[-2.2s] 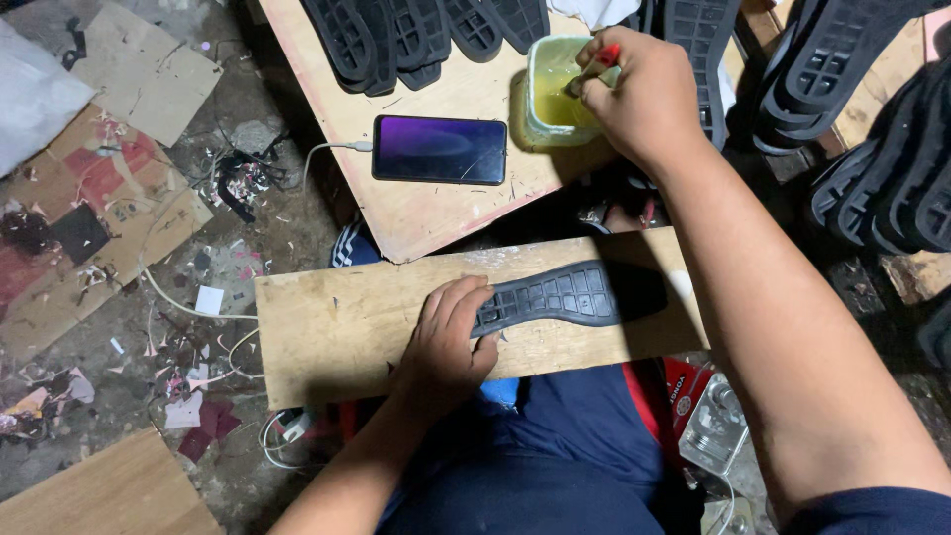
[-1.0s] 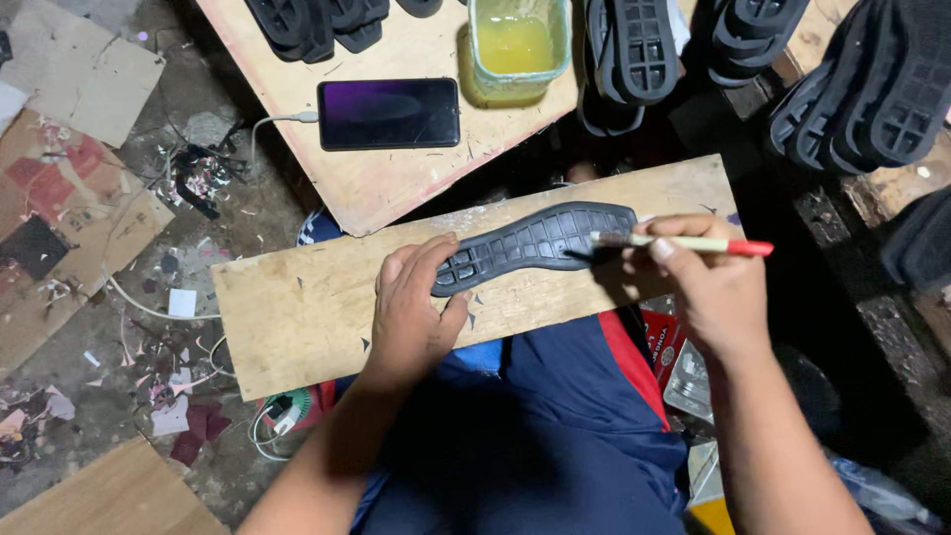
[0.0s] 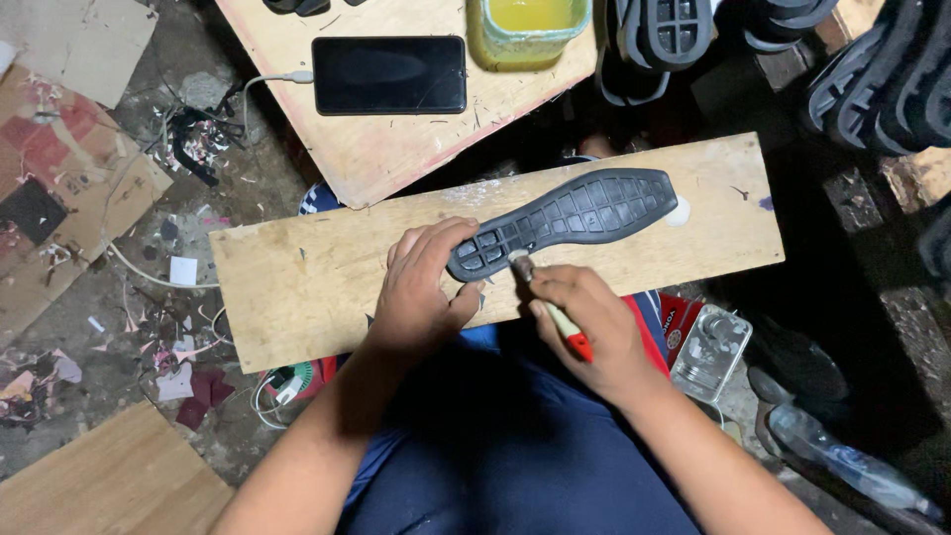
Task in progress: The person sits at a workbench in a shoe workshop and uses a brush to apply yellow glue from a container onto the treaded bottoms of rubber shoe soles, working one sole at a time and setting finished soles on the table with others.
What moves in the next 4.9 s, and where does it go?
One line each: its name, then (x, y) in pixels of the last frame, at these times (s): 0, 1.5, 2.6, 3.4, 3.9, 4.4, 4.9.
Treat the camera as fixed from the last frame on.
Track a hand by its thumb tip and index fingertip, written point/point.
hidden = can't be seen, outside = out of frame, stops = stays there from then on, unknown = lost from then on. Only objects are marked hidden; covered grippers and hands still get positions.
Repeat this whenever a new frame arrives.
small glue brush with red-tipped handle: (553, 308) (524, 279) (515, 288) outside (549, 183) (493, 220) (489, 272)
left hand: (472, 287)/(471, 227) (426, 284)/(410, 230) (408, 276)/(391, 227) (409, 274)/(398, 235) (410, 270)/(395, 227) stops
right hand: (540, 304)/(542, 282) (509, 273)/(505, 251) (504, 297)/(495, 276) outside (536, 190)/(532, 184) (476, 237)/(481, 227) (486, 288)/(480, 269)

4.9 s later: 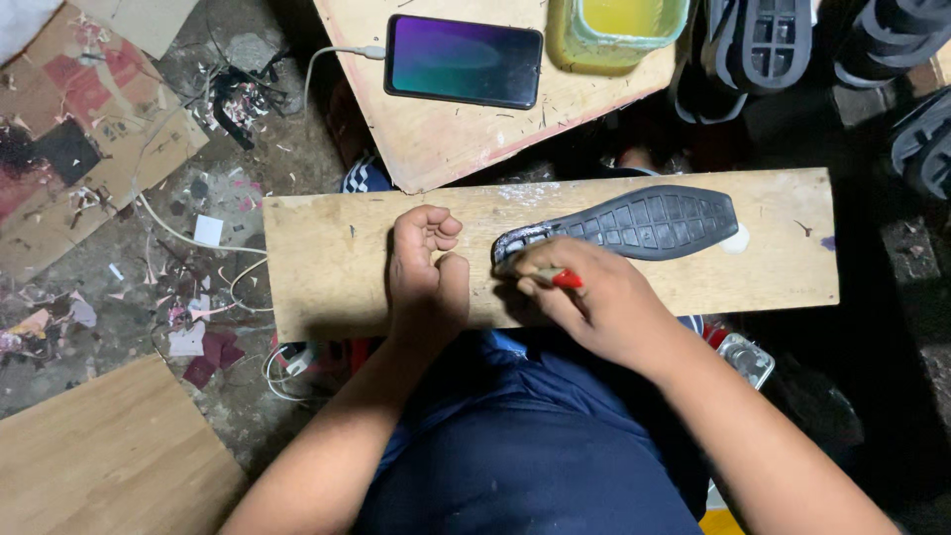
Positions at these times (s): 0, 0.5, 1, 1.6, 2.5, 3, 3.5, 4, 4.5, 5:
small glue brush with red-tipped handle: (538, 275) (547, 279) (593, 283) (661, 261) outside (754, 239) (640, 260) (599, 275) (576, 270) (678, 208)
left hand: (450, 259)/(442, 214) (448, 257)/(441, 213) (445, 261)/(441, 215) (446, 265)/(440, 218) (459, 260)/(452, 224) (462, 261)/(449, 221) (462, 260)/(453, 223) (469, 264)/(457, 225) (505, 262)/(477, 213) (508, 270)/(481, 202)
right hand: (532, 291)/(529, 271) (535, 293)/(540, 279) (584, 292)/(588, 277) (635, 260)/(643, 249) outside (731, 243)/(742, 226) (625, 261)/(637, 240) (574, 277)/(584, 257) (563, 266)/(575, 251) (657, 202)/(665, 204)

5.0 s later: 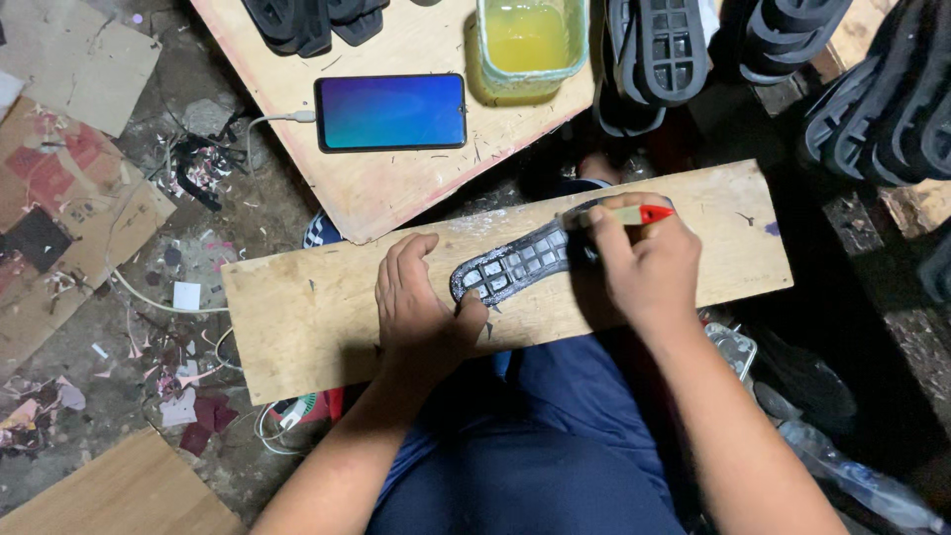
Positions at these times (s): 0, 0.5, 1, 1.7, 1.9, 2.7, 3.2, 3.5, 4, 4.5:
small glue brush with red-tipped handle: (617, 217) (663, 204) (643, 203) (736, 206) (744, 204) outside (632, 34) (742, 180) (745, 230) (732, 212)
right hand: (595, 215)/(605, 215) (640, 196)/(649, 198) (635, 193)/(646, 195) (716, 192)/(722, 197) (729, 188)/(739, 193) (553, 3)/outside (600, 61)/(611, 34) (726, 187)/(731, 173) (736, 235)/(741, 223) (719, 220)/(726, 206)

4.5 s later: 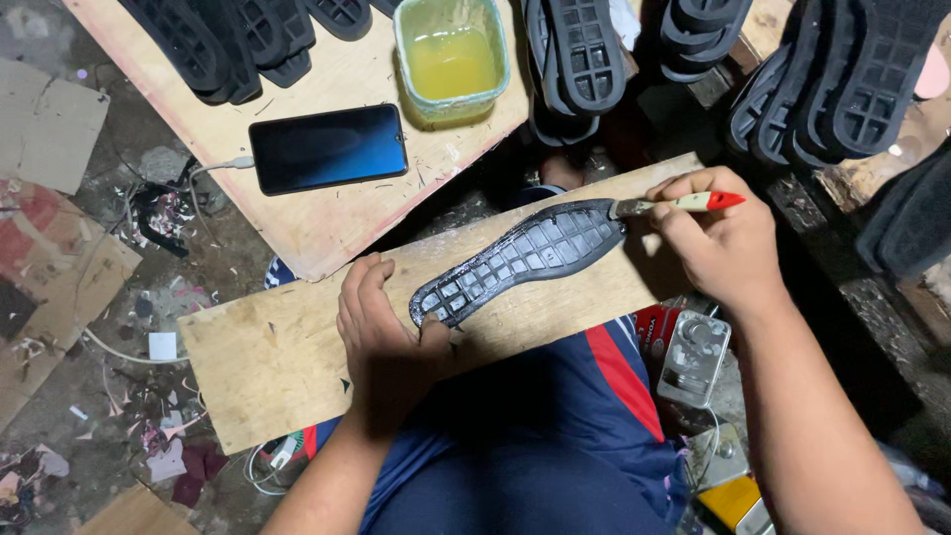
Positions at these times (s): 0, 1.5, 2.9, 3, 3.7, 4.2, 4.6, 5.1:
small glue brush with red-tipped handle: (676, 205) (659, 273) (589, 324) (642, 297) (698, 214) (562, 297) (586, 284) (601, 266)
right hand: (665, 214)/(670, 200) (646, 272)/(657, 263) (577, 325)/(579, 309) (622, 300)/(632, 288) (682, 222)/(700, 202) (549, 303)/(569, 290) (571, 288)/(589, 275) (595, 285)/(606, 257)

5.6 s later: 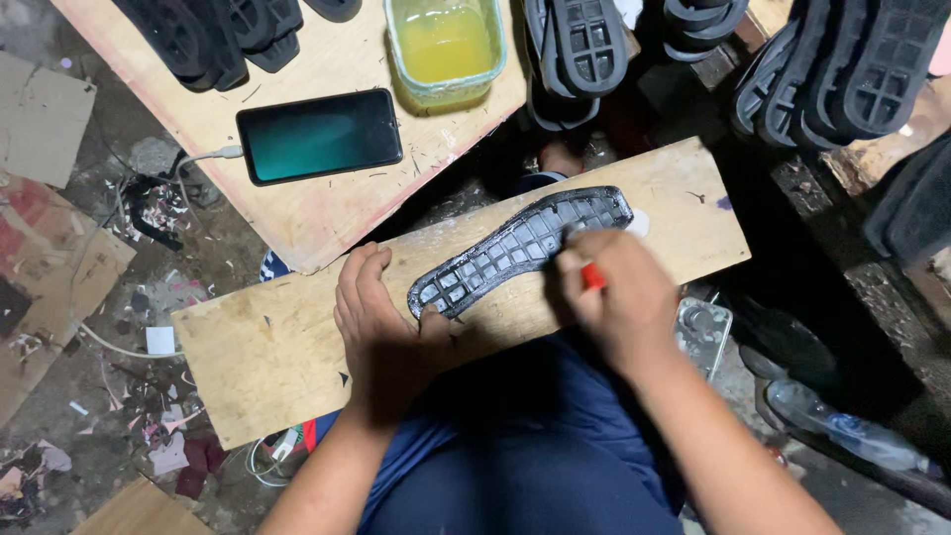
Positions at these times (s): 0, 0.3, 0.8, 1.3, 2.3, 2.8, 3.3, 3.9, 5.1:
small glue brush with red-tipped handle: (581, 259) (583, 236) (663, 214) (608, 207) (509, 274) (491, 286) (544, 260) (480, 301) (684, 173)
left hand: (424, 310)/(382, 251) (426, 312)/(382, 252) (422, 310)/(380, 250) (425, 310)/(382, 248) (423, 333)/(385, 263) (410, 330)/(378, 260) (400, 327)/(368, 260) (395, 324)/(360, 263) (425, 306)/(381, 248)
right hand: (568, 258)/(576, 248) (563, 239)/(575, 229) (614, 220)/(627, 216) (586, 209)/(597, 204) (489, 285)/(494, 273) (489, 306)/(481, 297) (522, 273)/(519, 262) (465, 314)/(451, 293) (657, 161)/(673, 169)

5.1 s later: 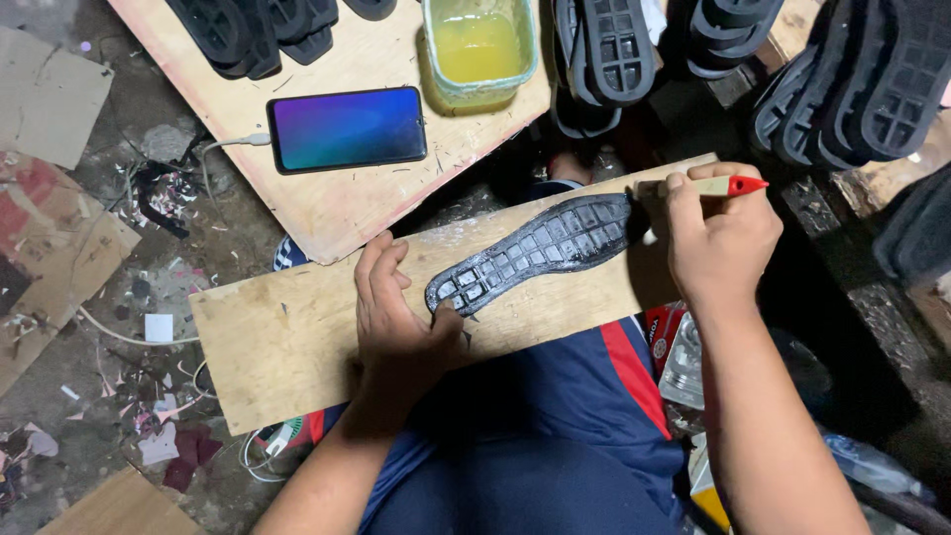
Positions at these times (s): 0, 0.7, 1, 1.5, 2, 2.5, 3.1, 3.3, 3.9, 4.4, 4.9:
small glue brush with red-tipped handle: (698, 187) (640, 108) (504, 10) outside (606, 217) (595, 218) (608, 201) (654, 202) (689, 201) (689, 216) (689, 230)
right hand: (673, 174)/(688, 183) (619, 105)/(628, 87) (488, 27)/outside (541, 24)/outside (607, 208)/(603, 205) (580, 218)/(586, 215) (595, 200)/(607, 195) (642, 198)/(656, 195) (682, 191)/(690, 196) (677, 227)/(678, 217) (679, 243)/(683, 230)

